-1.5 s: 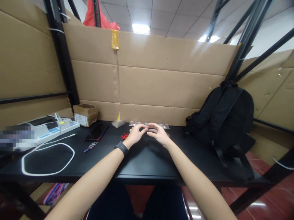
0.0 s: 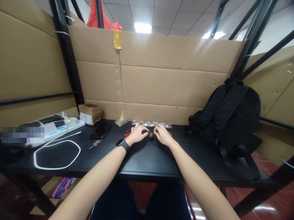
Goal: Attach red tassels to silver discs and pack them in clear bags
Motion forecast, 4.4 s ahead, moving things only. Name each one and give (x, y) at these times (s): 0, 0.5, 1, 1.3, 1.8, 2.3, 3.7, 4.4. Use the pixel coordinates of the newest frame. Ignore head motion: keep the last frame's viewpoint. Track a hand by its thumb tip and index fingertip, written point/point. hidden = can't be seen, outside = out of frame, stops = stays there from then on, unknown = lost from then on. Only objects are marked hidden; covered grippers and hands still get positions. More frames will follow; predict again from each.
small clear plastic bag: hidden hidden (124, 121) (123, 123) (139, 125) (146, 130) stops
left hand: (148, 133)/(149, 132) (121, 122)/(120, 119) (122, 123)/(122, 123) (118, 121)/(117, 122) (141, 123)/(141, 125) (146, 135)/(147, 127) (127, 132)/(127, 132) (128, 128)/(131, 130)
right hand: (155, 132)/(154, 133) (165, 132)/(165, 129) (167, 135)/(167, 131) (166, 136)/(166, 131) (167, 136)/(166, 132) (168, 136)/(167, 132) (168, 135)/(168, 131) (165, 132)/(165, 127)

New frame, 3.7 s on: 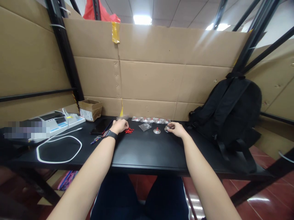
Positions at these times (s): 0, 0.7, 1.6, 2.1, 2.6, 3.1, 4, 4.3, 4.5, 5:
silver disc: (168, 128) (167, 126) (166, 125) (153, 123) (151, 125) (150, 125) (153, 125) (154, 127) (153, 129) (150, 137)
red tassel: hidden hidden (130, 124) (150, 124) (150, 124) (149, 125) (152, 125) (153, 127) (152, 129) (150, 134)
left hand: (127, 127)/(127, 128) (129, 124)/(131, 126) (131, 123)/(130, 125) (150, 125)/(150, 125) (152, 125)/(152, 126) (152, 125)/(152, 128) (152, 126)/(153, 122) (152, 130)/(153, 128) (152, 130)/(152, 132) (152, 134)/(151, 135)
right hand: (168, 130)/(168, 126) (165, 127)/(165, 123) (165, 127)/(165, 122) (154, 128)/(154, 120) (152, 130)/(152, 122) (151, 129)/(152, 124) (154, 126)/(153, 127) (155, 125)/(154, 126) (154, 126)/(154, 128) (157, 130)/(157, 129)

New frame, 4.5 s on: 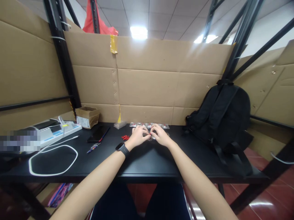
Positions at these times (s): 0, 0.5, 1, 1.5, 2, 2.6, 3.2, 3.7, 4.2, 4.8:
silver disc: (154, 137) (154, 137) (156, 138) (153, 128) (149, 127) (149, 128) (159, 125) (156, 134) (157, 136) (156, 137)
red tassel: hidden hidden (157, 136) (155, 127) (150, 127) (156, 126) (160, 125) hidden hidden (157, 135)
silver disc: (150, 135) (148, 143) (147, 137) (147, 127) (147, 127) (147, 128) (158, 125) (155, 134) (156, 136) (155, 137)
red tassel: (150, 134) (148, 140) (147, 134) (145, 126) (145, 126) (146, 127) hidden hidden hidden hidden
left hand: (150, 136)/(150, 137) (150, 140)/(149, 141) (148, 134)/(148, 135) (147, 125)/(147, 126) (148, 126)/(148, 127) (147, 127)/(147, 128) (147, 137)/(148, 136) (150, 144)/(153, 141) stops
right hand: (151, 132)/(151, 133) (154, 136)/(154, 134) (156, 136)/(157, 137) (155, 127)/(155, 129) (150, 128)/(150, 128) (151, 128)/(148, 124) (157, 128)/(159, 122) (153, 139)/(154, 135) (154, 144)/(155, 139) (153, 143)/(155, 140)

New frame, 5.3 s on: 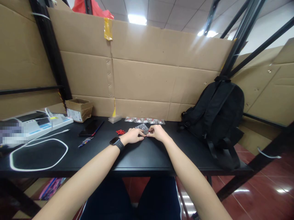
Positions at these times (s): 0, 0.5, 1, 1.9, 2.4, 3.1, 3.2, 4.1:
silver disc: (151, 131) (148, 131) (146, 130) (144, 129) stops
silver disc: (150, 131) (146, 131) (145, 131) (143, 129) stops
left hand: (144, 138)/(147, 137) (143, 138)/(147, 137) (144, 139)/(148, 137) (139, 135)/(144, 136) (141, 133)/(141, 132) (136, 129)/(138, 124) (137, 128)/(139, 126) (140, 130)/(141, 131)
right hand: (147, 136)/(149, 132) (149, 134)/(148, 130) (146, 131)/(146, 125) (145, 130)/(146, 125) (150, 131)/(149, 131) (148, 132)/(147, 129) (148, 132)/(146, 126) (146, 129)/(145, 130)

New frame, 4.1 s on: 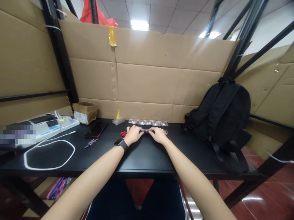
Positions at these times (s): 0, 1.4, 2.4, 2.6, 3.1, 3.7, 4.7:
silver disc: (146, 131) (164, 124) hidden hidden hidden hidden hidden
silver disc: (145, 131) (163, 124) hidden hidden hidden hidden hidden
small clear plastic bag: (146, 131) (163, 123) stops
silver disc: hidden (164, 132) (164, 131) (164, 131) (164, 132) (164, 126) (148, 127)
red tassel: hidden hidden hidden hidden (124, 133) (139, 124) (147, 127)
left hand: (143, 132)/(144, 133) (144, 134)/(145, 134) (125, 131)/(128, 130) (126, 132)/(129, 131) (124, 133)/(124, 133) (140, 123)/(141, 123) (146, 128)/(147, 128)
right hand: (149, 132)/(148, 132) (162, 127)/(163, 122) (163, 135)/(163, 129) (164, 134)/(164, 130) (165, 133)/(167, 129) (162, 129)/(162, 124) (149, 132)/(148, 124)

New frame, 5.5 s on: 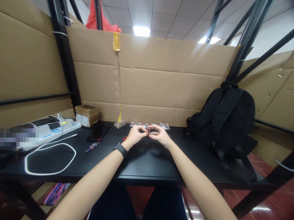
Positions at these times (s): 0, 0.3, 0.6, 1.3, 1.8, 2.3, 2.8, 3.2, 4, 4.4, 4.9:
silver disc: (149, 131) (149, 130) (148, 131) (148, 129) (147, 131) (147, 132) (149, 138) (152, 135) (155, 136) stops
red tassel: (147, 131) (148, 130) (147, 131) (147, 129) (146, 131) (147, 132) (149, 135) (153, 133) stops
silver disc: hidden hidden hidden hidden hidden hidden hidden hidden (166, 135) (166, 135) (163, 128)
red tassel: hidden hidden hidden hidden hidden hidden hidden hidden hidden (130, 133) (141, 127)
left hand: (149, 132)/(148, 132) (148, 133)/(148, 132) (148, 132)/(148, 132) (147, 130)/(147, 131) (146, 132)/(146, 131) (147, 130)/(148, 132) (148, 137)/(149, 137) (135, 129)/(140, 129) (130, 137)/(129, 137) (131, 131)/(130, 133) (142, 128)/(142, 128)
right hand: (150, 136)/(149, 127) (149, 136)/(148, 127) (149, 136)/(149, 128) (148, 135)/(150, 129) (148, 136)/(149, 131) (150, 133)/(150, 133) (150, 134)/(150, 134) (155, 131)/(154, 132) (166, 135)/(165, 130) (165, 137)/(164, 133) (160, 130)/(161, 125)

